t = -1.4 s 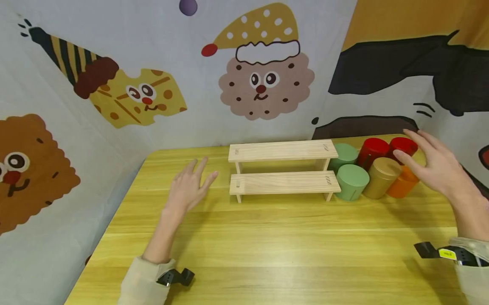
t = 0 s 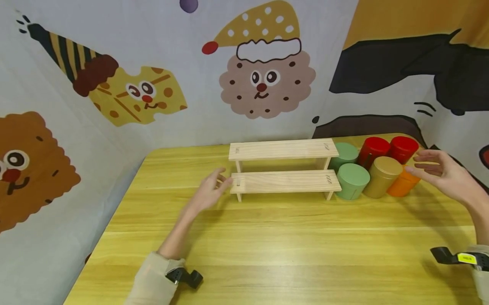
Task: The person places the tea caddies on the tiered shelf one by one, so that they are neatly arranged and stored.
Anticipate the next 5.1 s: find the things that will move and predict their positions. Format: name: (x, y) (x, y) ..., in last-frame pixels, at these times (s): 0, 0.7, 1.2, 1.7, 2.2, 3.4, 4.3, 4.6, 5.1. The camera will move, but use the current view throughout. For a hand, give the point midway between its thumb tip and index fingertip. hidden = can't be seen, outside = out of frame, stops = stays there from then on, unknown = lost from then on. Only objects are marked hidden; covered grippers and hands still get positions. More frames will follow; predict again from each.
orange tea caddy: (404, 182) (404, 182) (403, 181) (409, 175) (420, 164) (409, 145) (357, 149) (342, 151) (319, 156)
right hand: (419, 160) (407, 175) (406, 176) (417, 168) (432, 156) (420, 139) (363, 143) (346, 146) (322, 150)

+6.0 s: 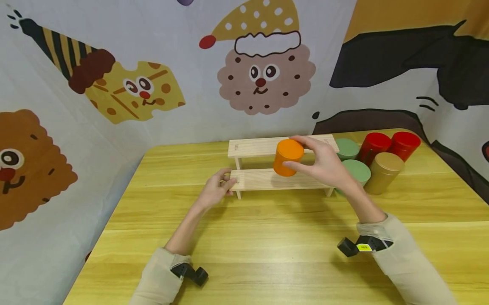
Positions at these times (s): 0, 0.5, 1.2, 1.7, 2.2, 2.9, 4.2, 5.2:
orange tea caddy: (288, 158) (274, 161) (258, 167) (253, 170) stops
right hand: (288, 152) (274, 156) (256, 163) (250, 166) (248, 167) (249, 167) (284, 150) (330, 139)

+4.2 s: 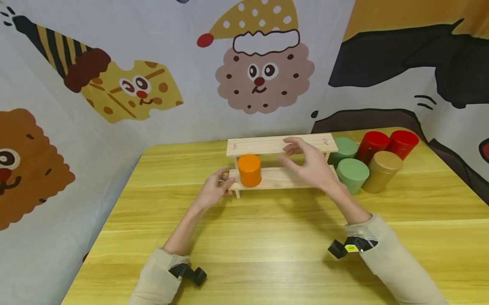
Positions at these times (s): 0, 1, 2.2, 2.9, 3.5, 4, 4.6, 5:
tall gold tea caddy: (382, 171) (382, 171) (382, 171) (382, 171) (382, 172) (383, 171) (397, 160) (399, 152)
right hand: (283, 149) (329, 139) (380, 141) (387, 153) (384, 161) (386, 160) (405, 146) (410, 138)

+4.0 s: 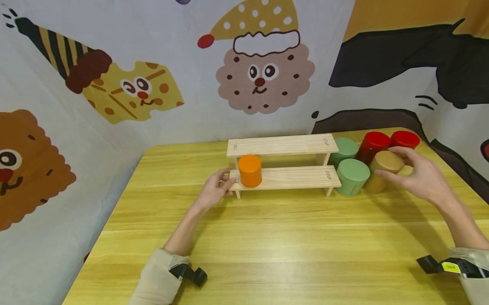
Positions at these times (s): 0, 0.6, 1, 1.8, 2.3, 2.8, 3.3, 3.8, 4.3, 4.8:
tall gold tea caddy: (384, 171) (397, 160) (400, 152) (362, 152) (337, 155) (317, 157) (305, 158) (294, 161) (284, 163) (282, 163)
right hand: (387, 161) (406, 147) (411, 138) (367, 139) (340, 143) (319, 146) (306, 147) (293, 150) (282, 152) (281, 151)

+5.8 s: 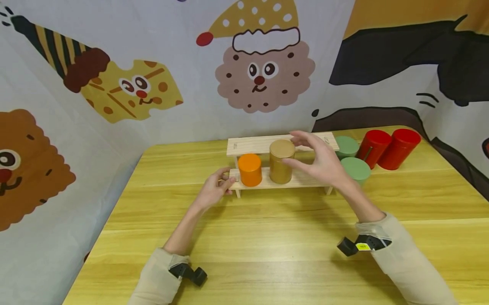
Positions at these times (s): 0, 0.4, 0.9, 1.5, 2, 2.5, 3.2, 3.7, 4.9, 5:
wide green tea caddy: (354, 173) (354, 173) (354, 173) (354, 173) (354, 173) (354, 173) (350, 176) (351, 176) (360, 160) (359, 161)
right hand: (289, 147) (304, 146) (323, 146) (339, 150) (351, 157) (356, 164) (355, 171) (356, 171) (369, 153) (367, 153)

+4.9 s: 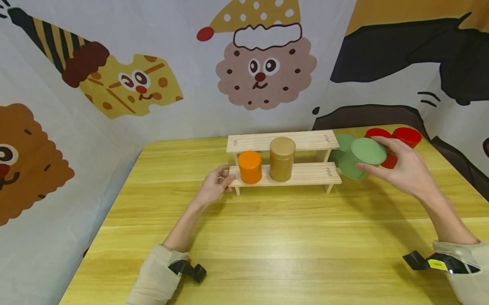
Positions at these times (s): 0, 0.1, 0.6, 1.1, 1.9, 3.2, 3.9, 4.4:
wide green tea caddy: (362, 158) (361, 158) (347, 159) (333, 159) (317, 160) (313, 164) stops
right hand: (370, 151) (368, 151) (354, 153) (338, 152) (320, 155) (315, 157) (331, 149) (356, 139)

